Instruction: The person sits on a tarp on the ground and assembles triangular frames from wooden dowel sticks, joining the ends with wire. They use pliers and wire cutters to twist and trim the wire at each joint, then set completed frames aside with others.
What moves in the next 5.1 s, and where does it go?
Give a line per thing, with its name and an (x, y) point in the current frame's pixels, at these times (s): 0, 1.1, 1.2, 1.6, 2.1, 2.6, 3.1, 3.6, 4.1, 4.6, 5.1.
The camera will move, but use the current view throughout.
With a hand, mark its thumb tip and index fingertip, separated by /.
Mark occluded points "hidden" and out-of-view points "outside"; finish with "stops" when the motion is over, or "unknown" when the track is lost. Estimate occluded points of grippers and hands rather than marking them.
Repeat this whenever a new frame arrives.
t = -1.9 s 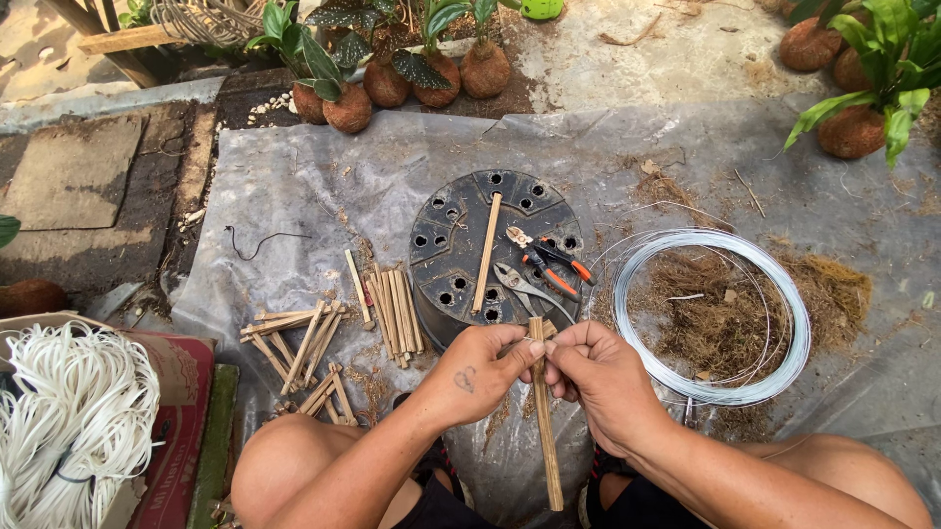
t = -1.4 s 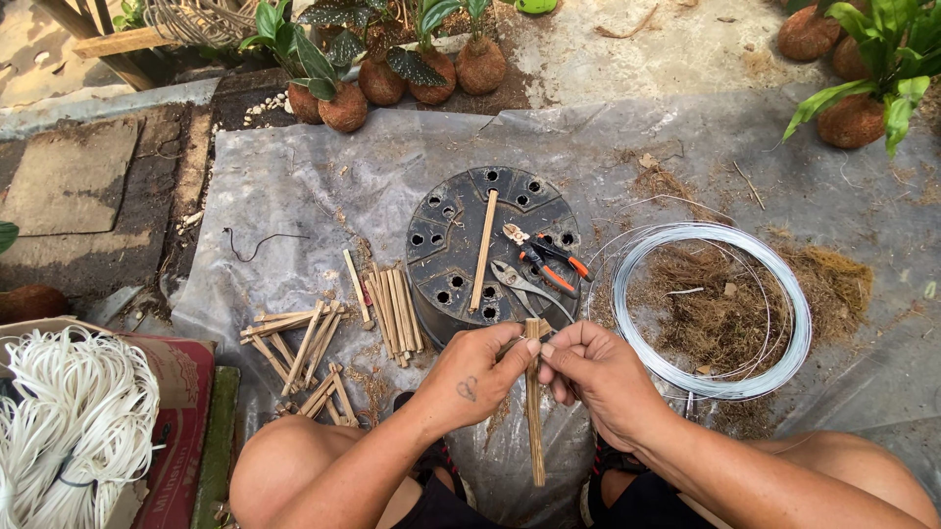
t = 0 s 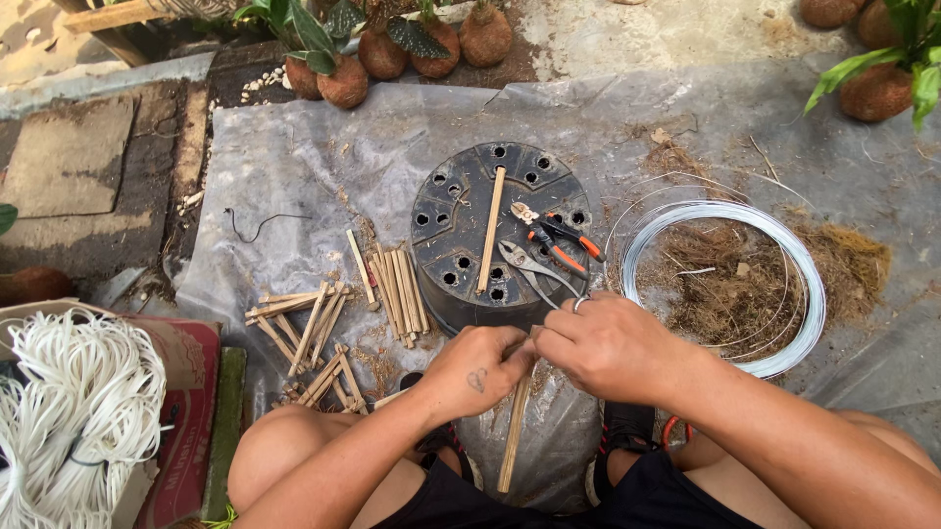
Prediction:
pair of wooden sticks joined at one end: (518, 414) (510, 421) (512, 422) (514, 440) (518, 458) (485, 407) (482, 408) (491, 432) (503, 469) (500, 449) (492, 413)
long strand of thin silver wire: (647, 188) (679, 388) (679, 391) (719, 255) (688, 299) (703, 266) (700, 264) (735, 276) (747, 279) (598, 297) (608, 360)
left hand: (532, 351)/(524, 359) (512, 350)/(515, 378) (514, 353)/(515, 383) (527, 388)/(523, 416) (538, 416)/(523, 440) (504, 341)/(497, 354) (497, 344)/(495, 358) (496, 365)/(496, 389) (521, 417)/(515, 442) (518, 371)/(510, 393) (501, 340)/(498, 357)
right hand: (539, 354)/(555, 349) (565, 380)/(538, 367) (564, 382)/(541, 372) (546, 388)/(544, 395) (529, 368)/(517, 359) (519, 362)/(537, 359) (549, 372)/(533, 358) (547, 385)/(529, 379) (522, 382)/(523, 379) (532, 379)/(529, 365) (536, 364)/(537, 354)

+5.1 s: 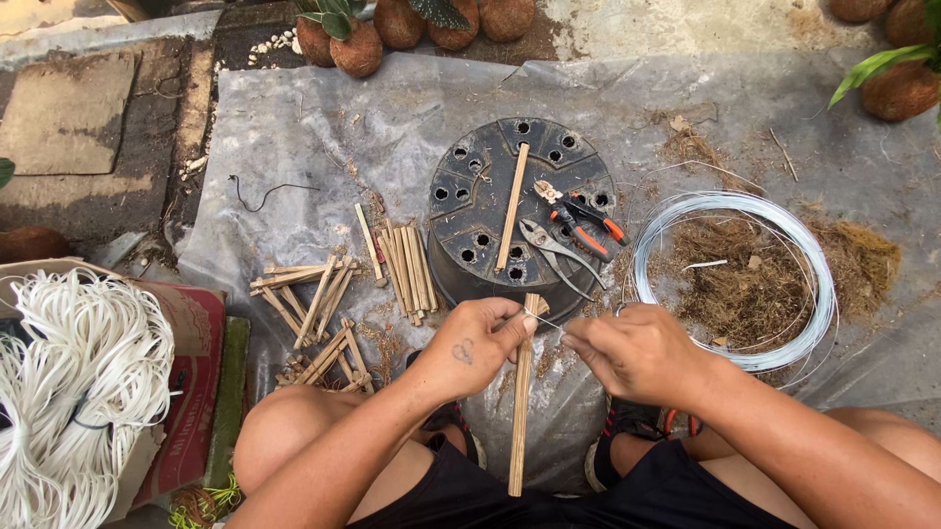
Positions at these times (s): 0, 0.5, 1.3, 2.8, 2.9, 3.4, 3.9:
pair of wooden sticks joined at one end: (522, 394) (532, 336) (521, 350) (532, 338) (530, 338) (520, 374) (524, 343)
long strand of thin silver wire: (647, 345) (673, 345) (666, 331) (817, 292) (817, 290) (859, 353) (817, 318)
left hand: (534, 322)/(528, 339) (542, 306)/(534, 299) (531, 297)/(517, 303) (537, 315)/(524, 309) (536, 314)/(522, 306) (538, 311)/(522, 315) (540, 308)/(526, 306)
right hand: (570, 347)/(573, 337) (552, 302)/(558, 302) (554, 294)/(550, 286) (548, 309)/(557, 320) (550, 303)/(558, 317) (560, 310)/(557, 311) (561, 303)/(558, 303)

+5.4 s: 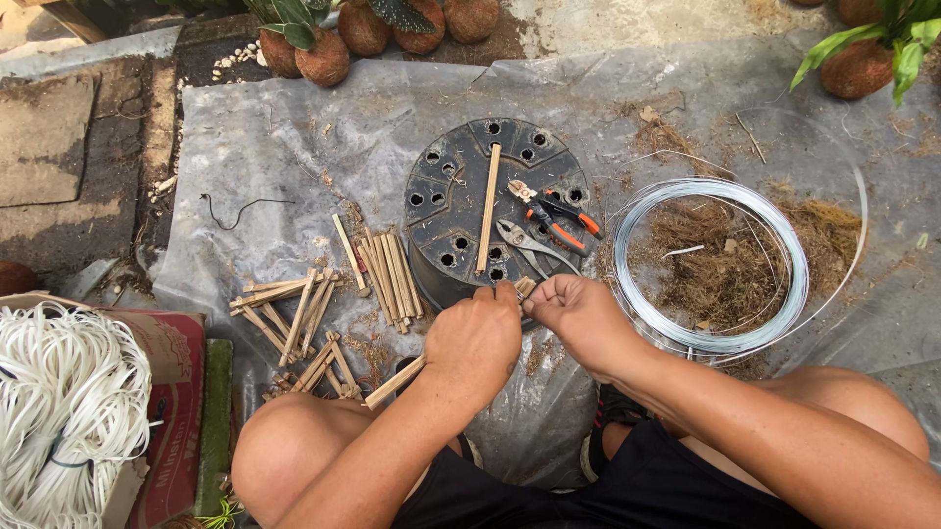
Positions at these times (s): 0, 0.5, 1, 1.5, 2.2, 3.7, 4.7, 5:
pair of wooden sticks joined at one end: (507, 331) (477, 369) (479, 354) (473, 344) (463, 312) (476, 332) (459, 303) (457, 288)
orange and black wire cutters: (550, 212) (550, 212) (545, 201) (549, 165) (548, 280) (533, 275) (571, 202) (571, 202)
long strand of thin silver wire: (831, 298) (749, 239) (758, 192) (768, 195) (675, 166) (708, 167) (602, 110) (602, 110)
left hand: (495, 331)/(496, 300) (500, 303)/(483, 308) (502, 289)/(486, 298) (497, 278)/(481, 287) (470, 244)/(458, 253) (484, 267)/(475, 273) (466, 251)/(455, 256) (462, 246)/(450, 241)
right hand: (524, 303)/(525, 306) (522, 298)/(522, 277) (546, 253)/(567, 199) (535, 193)/(561, 169) (573, 327)/(566, 272) (552, 300)/(539, 264) (556, 268)/(541, 223) (548, 255)/(549, 234)

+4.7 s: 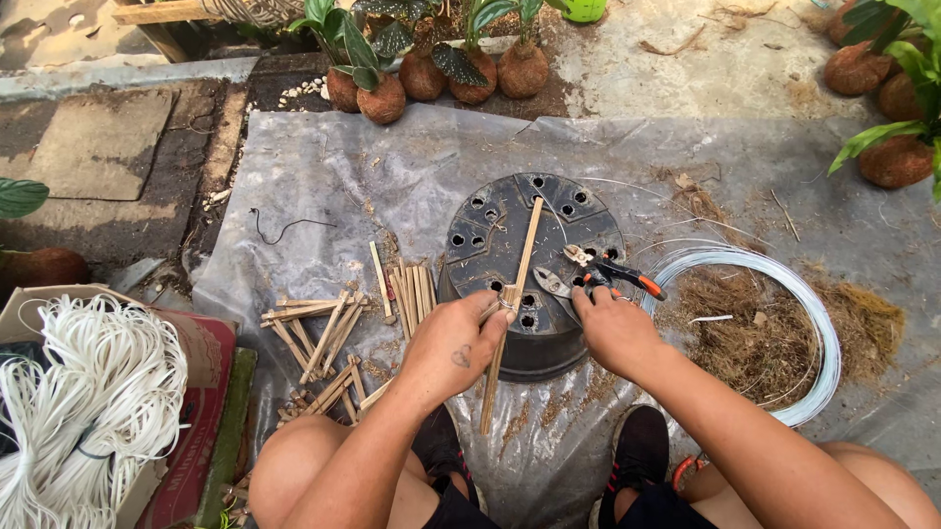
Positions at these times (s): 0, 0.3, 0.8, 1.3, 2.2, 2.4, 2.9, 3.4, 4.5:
pair of wooden sticks joined at one end: (496, 363) (495, 348) (492, 321) (509, 336) (509, 318) (509, 318) (498, 333) (509, 317) (511, 338)
silver slip-joint pliers: (563, 289) (566, 296) (580, 360) (591, 368) (558, 349) (552, 345) (556, 335) (569, 329) (577, 356)
left hand: (509, 314)/(496, 316) (505, 309)/(493, 301) (499, 299)/(496, 266) (512, 317)/(513, 282) (509, 309)/(508, 280) (510, 308)/(504, 282) (505, 320)/(495, 312) (511, 305)/(504, 290) (519, 311)/(518, 282)
right hand: (587, 333)/(576, 286) (580, 318)/(582, 297) (610, 394)/(537, 355) (612, 398)/(542, 365) (572, 381)/(547, 392) (568, 381)/(551, 392) (600, 366)/(586, 333) (589, 364)/(572, 328) (588, 371)/(538, 367)

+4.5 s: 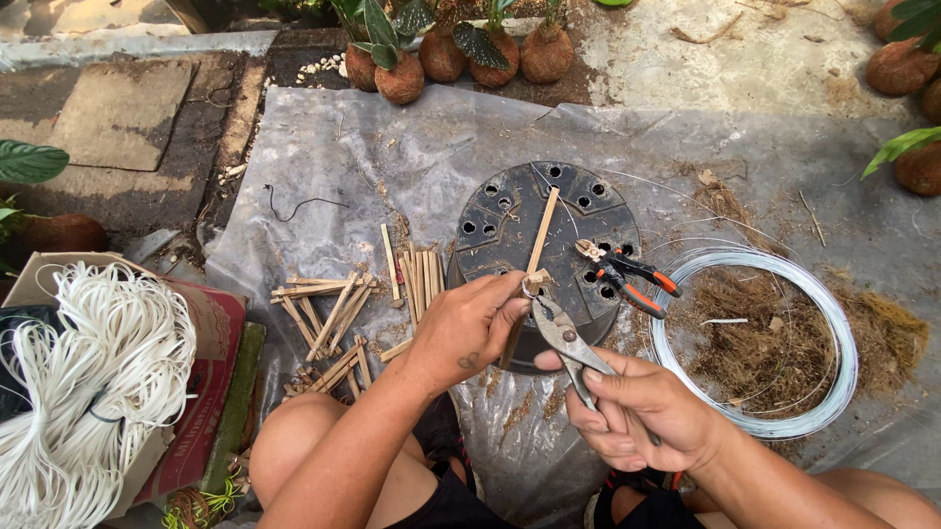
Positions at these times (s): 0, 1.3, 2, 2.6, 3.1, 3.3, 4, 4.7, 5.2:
pair of wooden sticks joined at one end: (515, 332) (515, 338) (519, 344) (530, 361) (515, 334) (510, 338) (516, 346) (517, 348) (515, 335)
silver slip-joint pliers: (581, 360) (578, 366) (575, 368) (578, 371) (573, 364) (564, 351) (581, 370) (575, 367) (565, 348)
left hand: (525, 306)/(526, 276) (518, 301)/(514, 273) (519, 315)/(525, 282) (528, 326)/(537, 295) (522, 322)/(529, 287) (512, 332)/(514, 303) (523, 319)/(521, 283) (524, 322)/(525, 284) (516, 328)/(528, 291)
right hand: (591, 371)/(541, 363) (586, 387)/(553, 377) (589, 380)/(538, 372) (596, 383)/(544, 379) (580, 390)/(561, 396) (604, 391)/(595, 357) (606, 385)/(548, 369) (591, 381)/(548, 381) (600, 387)/(578, 339)

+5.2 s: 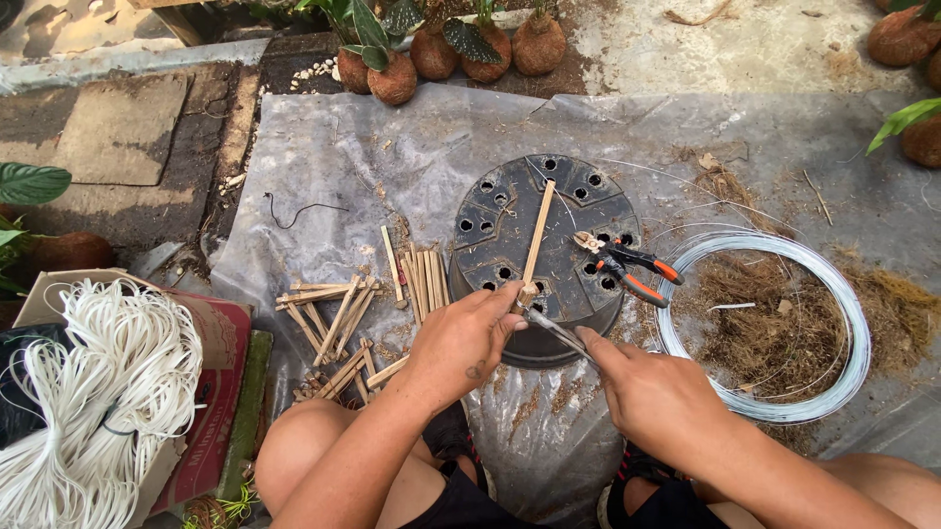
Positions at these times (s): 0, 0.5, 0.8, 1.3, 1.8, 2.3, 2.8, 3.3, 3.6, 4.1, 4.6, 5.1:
pair of wooden sticks joined at one end: (515, 326) (523, 329) (529, 332) (520, 333) (516, 321) (520, 339) (515, 329) (524, 360) (546, 366) (544, 347) (538, 347) (547, 347)
orange and black wire cutters: (625, 263) (625, 263) (625, 263) (625, 263) (625, 263) (625, 263) (625, 263) (625, 263) (625, 263) (625, 263) (608, 253) (626, 312)
silver slip-joint pliers: (566, 336) (585, 360) (584, 361) (579, 355) (570, 346) (578, 356) (568, 343) (604, 315) (596, 303) (559, 295) stops
left hand: (515, 319)/(525, 282) (521, 308)/(521, 268) (521, 312)/(528, 273) (521, 311)/(526, 270) (518, 318)/(520, 283) (522, 313)/(521, 276) (518, 322)/(519, 288) (528, 313)/(536, 293) (522, 301)/(535, 294) (509, 290)/(518, 281) (513, 288)/(522, 280) (523, 292)/(530, 276)
right hand: (602, 374)/(579, 327) (614, 374)/(549, 366) (607, 377)/(546, 371) (592, 372)/(554, 375) (592, 384)/(565, 352) (599, 369)/(549, 360) (592, 375)/(575, 338) (610, 347)/(583, 319) (604, 326)/(599, 282) (558, 314)/(568, 271) (615, 275)/(627, 247) (634, 331)/(616, 311)

